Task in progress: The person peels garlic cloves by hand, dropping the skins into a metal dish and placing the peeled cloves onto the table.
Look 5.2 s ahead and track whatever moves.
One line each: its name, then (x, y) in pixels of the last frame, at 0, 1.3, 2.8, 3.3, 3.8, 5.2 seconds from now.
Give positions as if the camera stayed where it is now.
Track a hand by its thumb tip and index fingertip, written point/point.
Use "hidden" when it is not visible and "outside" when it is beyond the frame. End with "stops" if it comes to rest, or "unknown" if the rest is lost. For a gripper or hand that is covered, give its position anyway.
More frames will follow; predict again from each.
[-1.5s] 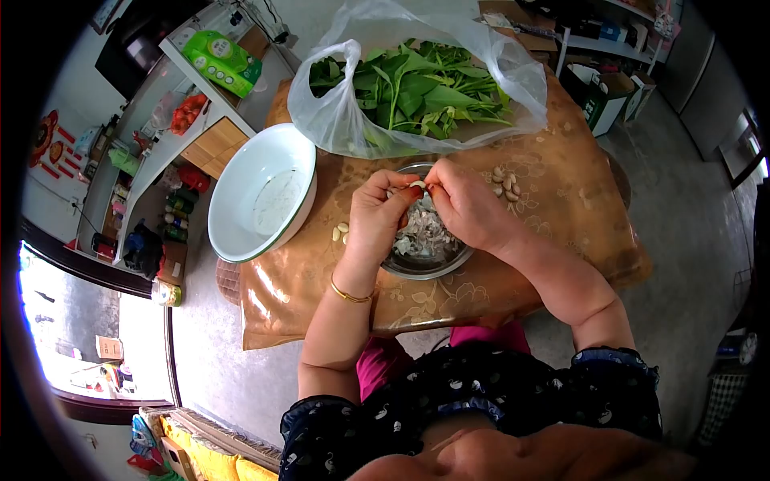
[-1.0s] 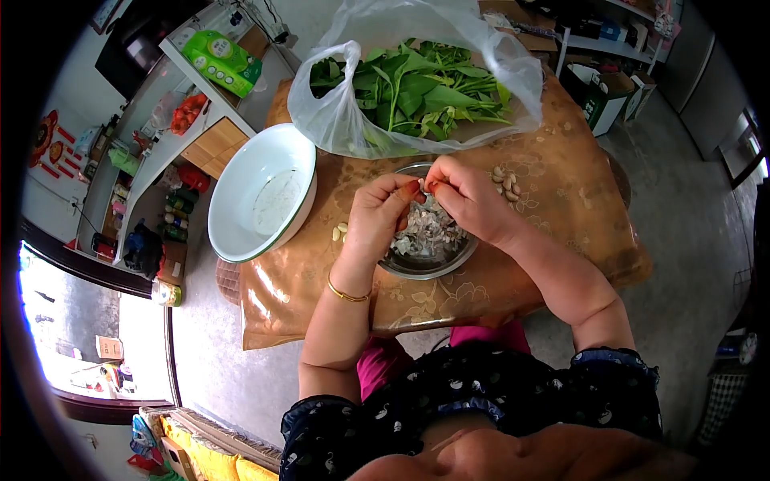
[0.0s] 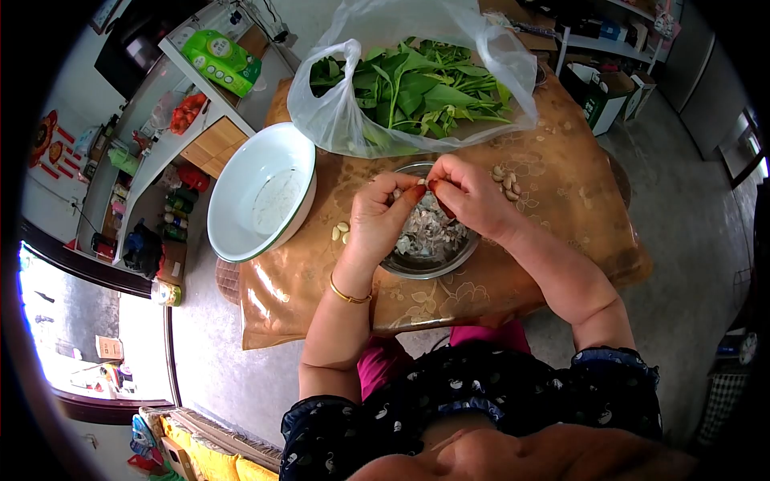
left hand: (418, 192)/(418, 182) (420, 193)/(420, 187) (398, 180)/(401, 181) (404, 182)/(404, 182) (406, 185)/(408, 183) (402, 183)/(410, 176)

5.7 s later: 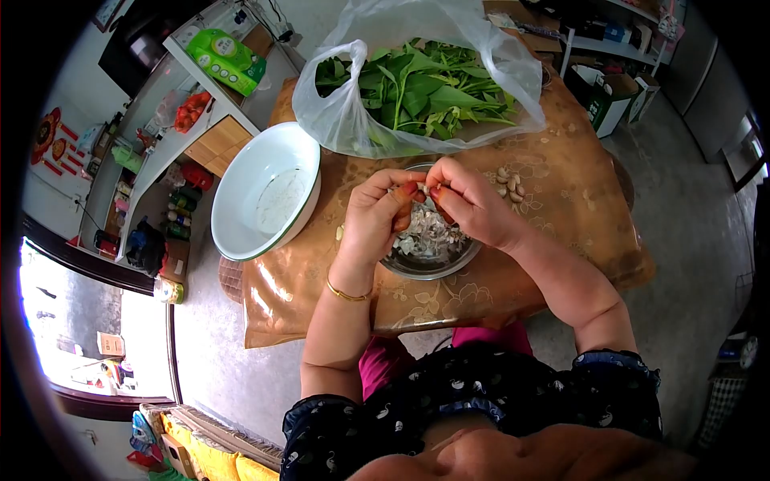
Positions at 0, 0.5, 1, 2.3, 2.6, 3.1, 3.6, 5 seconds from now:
garlic clove: (421, 186) (410, 178) (407, 174) (348, 203) hidden hidden hidden hidden
handful of unpeeled garlic cloves: hidden hidden hidden hidden hidden (348, 218) (410, 205) hidden
left hand: (407, 185)/(418, 177) (395, 179)/(409, 169) (398, 181)/(406, 170) (338, 206)/(348, 201) (335, 236)/(338, 227) (326, 186)/(355, 178) (382, 170)/(425, 164) (413, 183)/(421, 175)

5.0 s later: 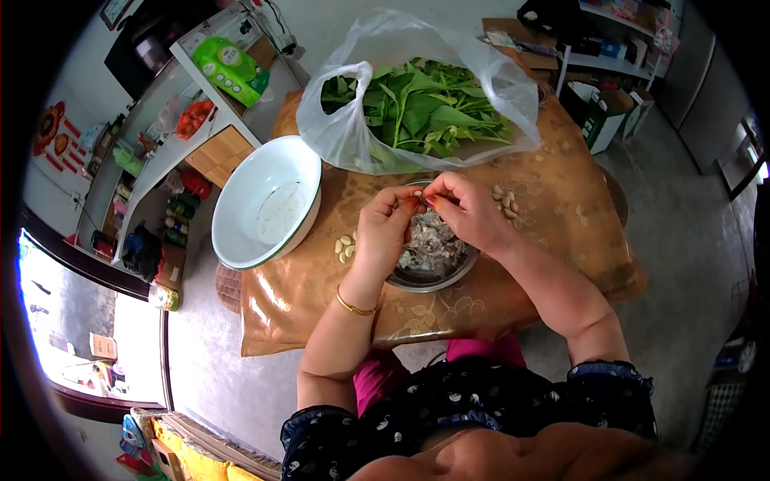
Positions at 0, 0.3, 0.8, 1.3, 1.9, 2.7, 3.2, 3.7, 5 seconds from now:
left hand: (412, 199)/(419, 191) (417, 202)/(420, 191) (423, 210)/(424, 198) (421, 211)/(424, 200) (417, 202)/(423, 194) (401, 195)/(411, 186) (413, 201)/(417, 199) (420, 208)/(422, 203) (409, 198)/(409, 190)

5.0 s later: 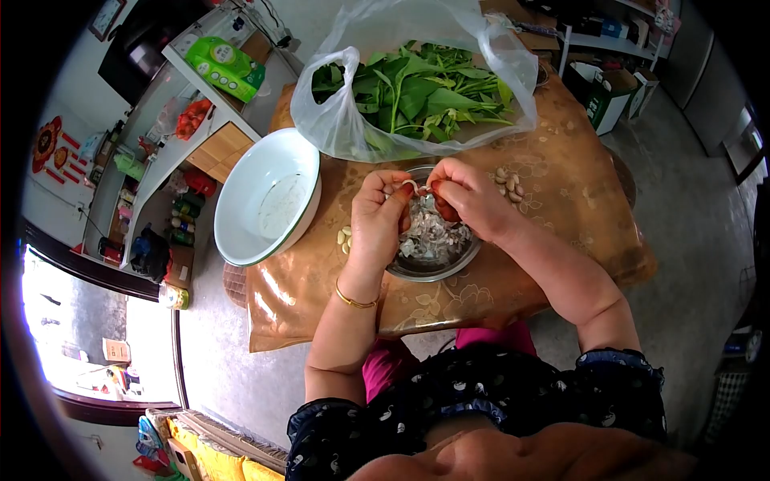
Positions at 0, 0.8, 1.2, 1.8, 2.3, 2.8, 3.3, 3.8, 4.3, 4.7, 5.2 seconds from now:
left hand: (408, 186)/(407, 178) (412, 191)/(412, 177) (415, 194)/(415, 181) (416, 196)/(419, 184) (417, 191)/(424, 183) (403, 182)/(420, 186) (386, 178)/(402, 173) (391, 179)/(399, 179) (407, 184)/(404, 190) (405, 182)/(407, 188) (406, 186)/(412, 193)
right hand: (438, 188)/(432, 190) (429, 192)/(427, 194) (430, 189)/(429, 185) (439, 195)/(435, 188) (436, 189)/(434, 189) (433, 198)/(432, 196) (433, 203)/(438, 201) (429, 209)/(433, 200) (429, 200)/(431, 190) (432, 193)/(433, 187) (431, 200)/(433, 190)

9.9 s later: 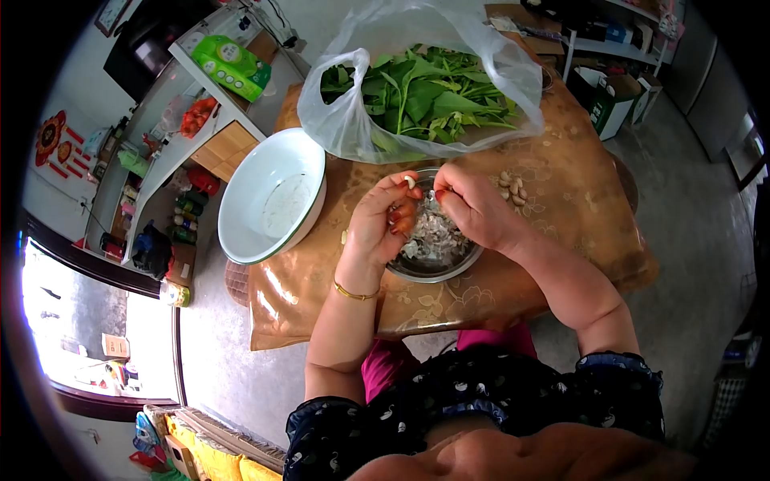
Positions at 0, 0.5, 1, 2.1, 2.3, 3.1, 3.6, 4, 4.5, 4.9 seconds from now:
garlic clove: (410, 182) (412, 183) (424, 189) (421, 187) (423, 187) (425, 188) (425, 188) (425, 186) (423, 188) (417, 186)
left hand: (401, 184)/(411, 175) (400, 185)/(411, 177) (412, 189)/(417, 186) (412, 188)/(415, 184) (412, 187)/(416, 184) (417, 191)/(420, 185) (412, 189)/(421, 183) (410, 188)/(420, 180) (410, 191)/(423, 183) (402, 187)/(414, 179)

